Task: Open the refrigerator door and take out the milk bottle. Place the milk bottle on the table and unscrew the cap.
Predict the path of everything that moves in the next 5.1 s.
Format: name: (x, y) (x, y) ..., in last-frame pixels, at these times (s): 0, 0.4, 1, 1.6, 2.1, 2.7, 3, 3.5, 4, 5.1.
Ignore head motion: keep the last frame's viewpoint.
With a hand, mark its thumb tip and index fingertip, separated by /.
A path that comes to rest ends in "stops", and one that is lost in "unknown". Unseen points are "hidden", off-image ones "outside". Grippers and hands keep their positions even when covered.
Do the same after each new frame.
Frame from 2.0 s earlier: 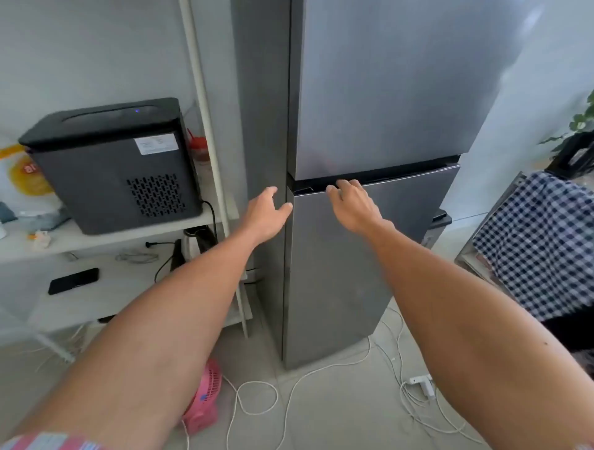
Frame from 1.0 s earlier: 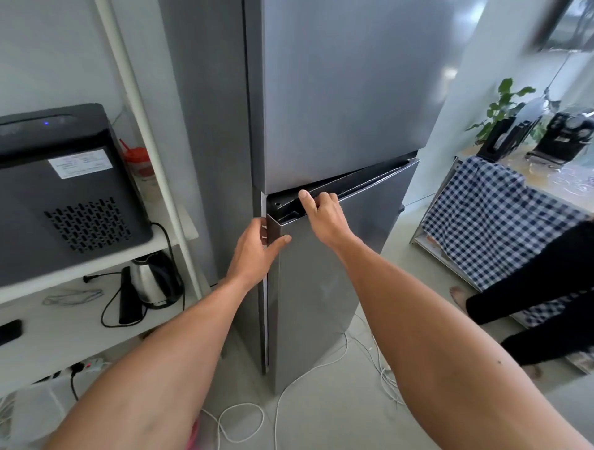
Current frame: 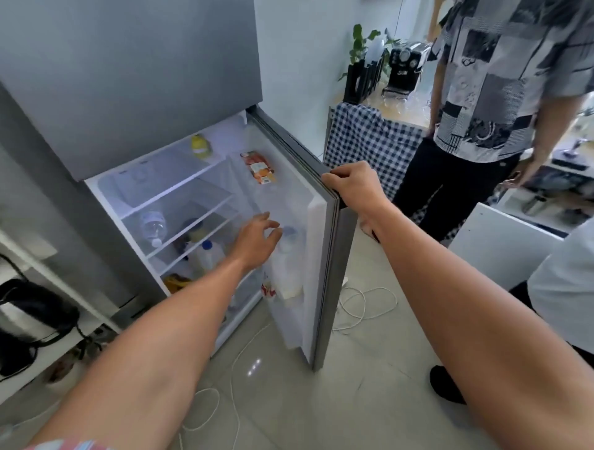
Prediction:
gray lower refrigerator door: (295, 237) (305, 218) (302, 205) (304, 203) (305, 214) (273, 245) (231, 269) (182, 257) (185, 237) (178, 249)
white plastic milk bottle: (289, 264) (289, 264) (289, 264) (314, 251) (293, 252) (211, 262) (148, 268) (71, 264) (48, 256) (93, 243)
blue bottle cap: (289, 232) (289, 232) (289, 232) (300, 229) (276, 217) (203, 208) (136, 213) (35, 208) outside (39, 183)
left hand: (280, 229)/(278, 225) (315, 221)/(316, 212) (312, 230)/(315, 242) (295, 239)/(307, 243) (267, 232)/(281, 246) (189, 217)/(201, 235) (124, 223)/(133, 244) (25, 223)/(38, 251) outside (37, 199)/(38, 229)
right hand: (325, 175)/(332, 188) (378, 174)/(375, 172) (378, 155)/(383, 165) (376, 159)/(383, 167) (374, 159)/(381, 169) (312, 190)/(320, 204) (226, 203)/(247, 203) (144, 211)/(156, 213) (115, 213)/(115, 182) (140, 245)/(126, 261)

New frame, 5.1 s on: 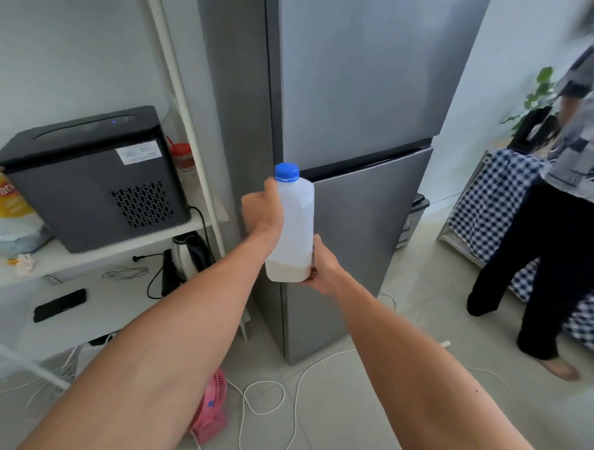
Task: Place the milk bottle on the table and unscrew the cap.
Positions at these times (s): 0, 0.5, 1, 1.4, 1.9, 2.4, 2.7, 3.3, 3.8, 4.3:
white plastic milk bottle: (291, 226) (395, 263) outside hidden hidden hidden hidden hidden hidden hidden
blue bottle cap: (287, 172) (411, 207) outside hidden hidden hidden hidden hidden hidden hidden
left hand: (272, 182)/(267, 204) (391, 209)/(381, 235) outside unknown
right hand: (312, 238)/(295, 247) (417, 279)/(395, 283) outside unknown

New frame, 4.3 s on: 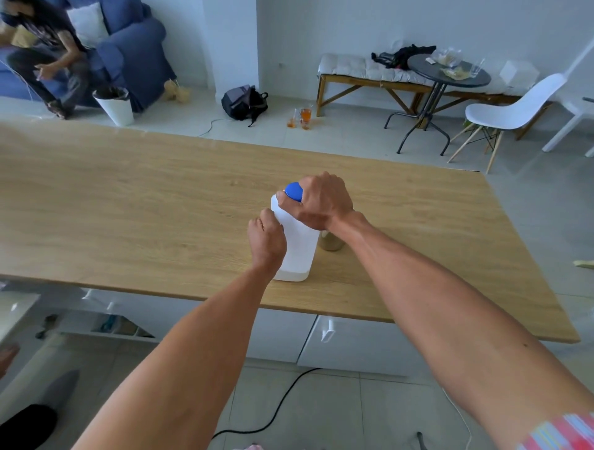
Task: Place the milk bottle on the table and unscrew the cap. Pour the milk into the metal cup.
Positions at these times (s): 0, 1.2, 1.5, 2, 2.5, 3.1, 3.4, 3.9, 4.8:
blue bottle cap: (295, 191) (303, 175) (350, 195) (333, 267) (331, 271) stops
metal cup with handle: (331, 239) (331, 239) (331, 239) (331, 239) (331, 239) (331, 239) (337, 225) (339, 231) (340, 238)
left hand: (267, 220)/(268, 230) (267, 220)/(275, 232) (268, 219)/(272, 232) (268, 219)/(268, 231) (265, 218)/(269, 230) (266, 214)/(268, 228) (270, 207)/(273, 222) (287, 184)/(282, 201) (309, 202)/(302, 219)
right hand: (280, 193)/(313, 202) (294, 181)/(301, 182) (339, 199)/(352, 190) (326, 273)/(331, 267) (325, 271)/(340, 259) (362, 228)/(371, 220) (365, 220)/(359, 229) (358, 238)/(354, 242) (360, 242)/(352, 250)

